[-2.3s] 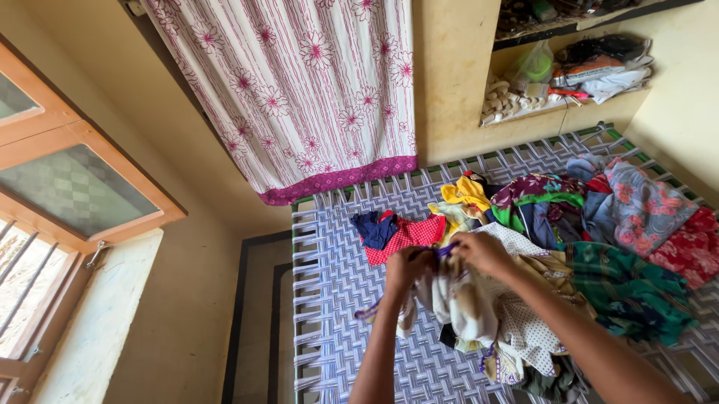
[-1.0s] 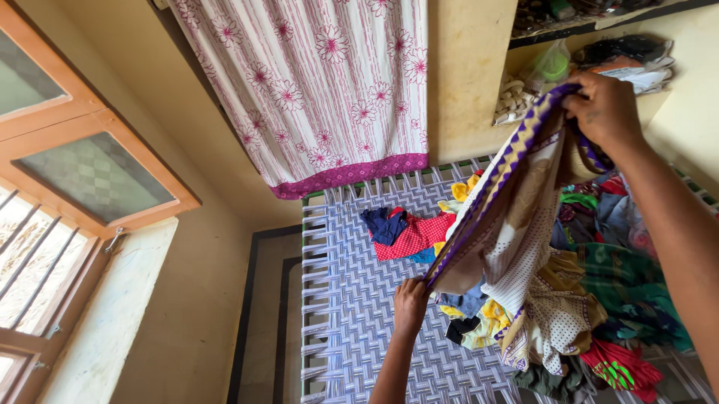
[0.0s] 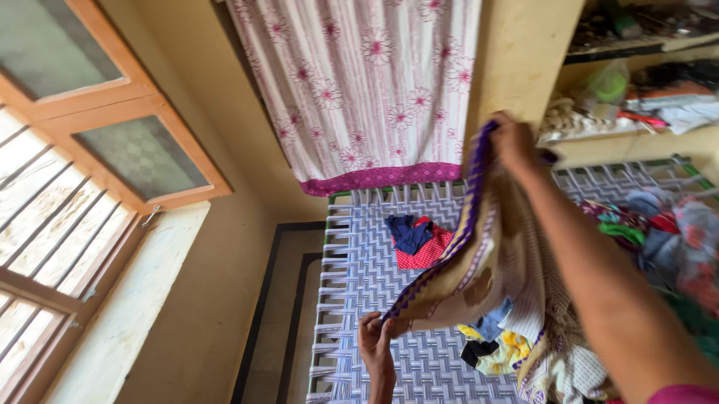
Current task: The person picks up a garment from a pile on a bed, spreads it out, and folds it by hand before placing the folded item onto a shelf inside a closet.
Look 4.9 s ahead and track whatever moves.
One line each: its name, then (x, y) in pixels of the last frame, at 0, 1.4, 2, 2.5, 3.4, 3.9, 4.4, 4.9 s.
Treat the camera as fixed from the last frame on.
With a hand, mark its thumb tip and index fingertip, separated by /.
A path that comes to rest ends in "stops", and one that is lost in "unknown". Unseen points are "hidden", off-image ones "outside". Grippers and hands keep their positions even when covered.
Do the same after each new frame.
white dotted cloth with gold and purple border: (506, 269) (517, 322) (484, 266) (507, 262) (498, 265) (402, 205) (380, 210) (380, 234)
left hand: (389, 319)/(382, 312) (421, 291)/(416, 281) (441, 328)/(436, 317) (389, 327)/(386, 331) (331, 291)/(329, 282) (144, 151)/(140, 146) (148, 163)/(145, 148) (135, 190)/(136, 178)
right hand: (497, 132)/(489, 120) (425, 282)/(422, 275) (480, 104)/(478, 96) (592, 101)/(597, 104) (595, 113)/(598, 108) (633, 3)/outside (564, 39)/(569, 20) (560, 50)/(564, 36)

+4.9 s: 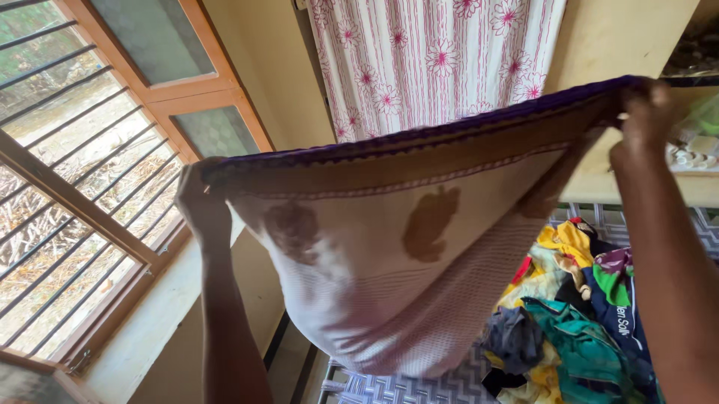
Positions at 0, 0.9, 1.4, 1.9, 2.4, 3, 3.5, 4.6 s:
white dotted cloth with gold and purple border: (399, 247) (424, 312) (428, 331) (442, 328) (436, 289) (423, 236) (416, 265) (418, 316)
left hand: (202, 175)/(205, 165) (353, 231)/(350, 233) (412, 238)/(413, 229) (400, 305)/(404, 277) (362, 204)/(359, 196) (333, 123)/(315, 116) (336, 153)/(338, 142) (374, 398)/(375, 392)
right hand: (620, 90)/(626, 76) (459, 213)/(466, 209) (424, 237)/(424, 223) (465, 234)/(458, 218) (487, 167)/(484, 150) (525, 82)/(552, 55) (466, 134)/(468, 120) (503, 378)/(489, 367)

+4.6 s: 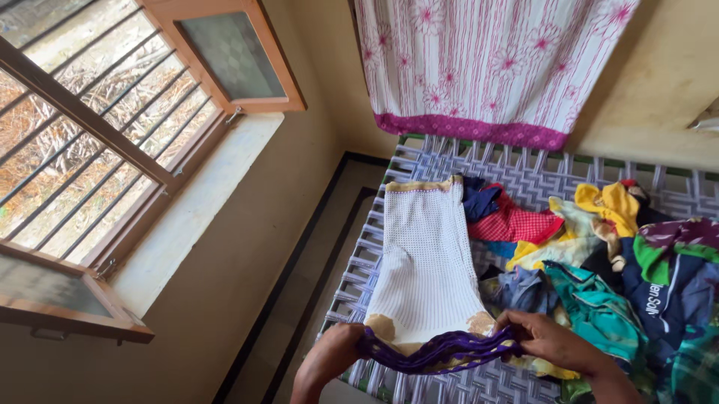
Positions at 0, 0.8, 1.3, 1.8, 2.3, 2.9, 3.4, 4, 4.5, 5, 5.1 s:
white dotted cloth with gold and purple border: (427, 275) (427, 236) (427, 254) (427, 254) (427, 254) (427, 254) (427, 254) (427, 254) (429, 256) (422, 285) (422, 285)
small navy blue garment: (480, 199) (480, 199) (480, 199) (468, 179) (501, 168) (488, 214) (458, 227) (415, 240) (399, 219) stops
left hand: (370, 351)/(371, 345) (402, 249)/(392, 226) (423, 290)/(423, 260) (415, 285)/(423, 259) (464, 275)/(450, 241) (451, 234)/(450, 211) (471, 290)/(475, 257) (402, 315)/(392, 302) (392, 314)/(382, 304) (368, 293)/(360, 285) (381, 267)/(370, 254)
right hand: (510, 350)/(496, 337) (472, 242)/(482, 226) (482, 255)/(489, 244) (478, 210)/(490, 207) (539, 217)/(539, 211) (547, 249)/(547, 240) (483, 263)/(482, 257) (423, 305)/(437, 289) (464, 309)/(476, 300) (468, 282)/(475, 283) (465, 256)/(471, 255)

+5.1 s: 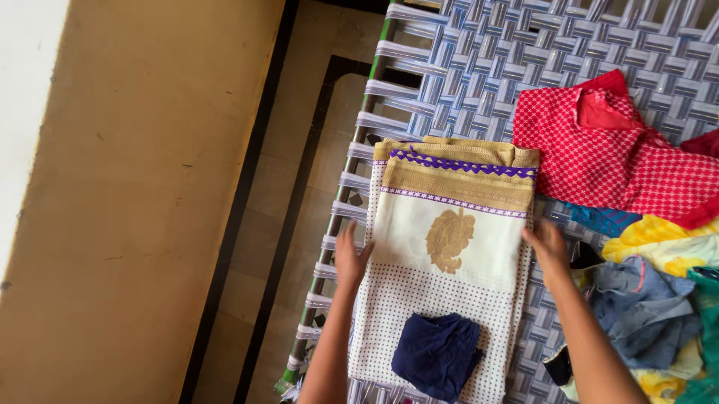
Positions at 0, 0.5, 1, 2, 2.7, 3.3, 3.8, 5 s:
white dotted cloth with gold and purple border: (443, 272) (450, 270) (441, 294) (442, 286) (398, 329) outside outside outside
small navy blue garment: (436, 355) (436, 355) (436, 355) (436, 355) outside outside hidden hidden
left hand: (373, 244)/(353, 222) (411, 179)/(402, 167) (352, 264)/(362, 250) (385, 337)/(391, 314) (418, 370)/(432, 356) unknown
right hand: (523, 229)/(530, 220) (503, 186)/(512, 180) (534, 288)/(526, 276) (491, 356)/(492, 329) (441, 350)/(455, 304) outside outside unknown

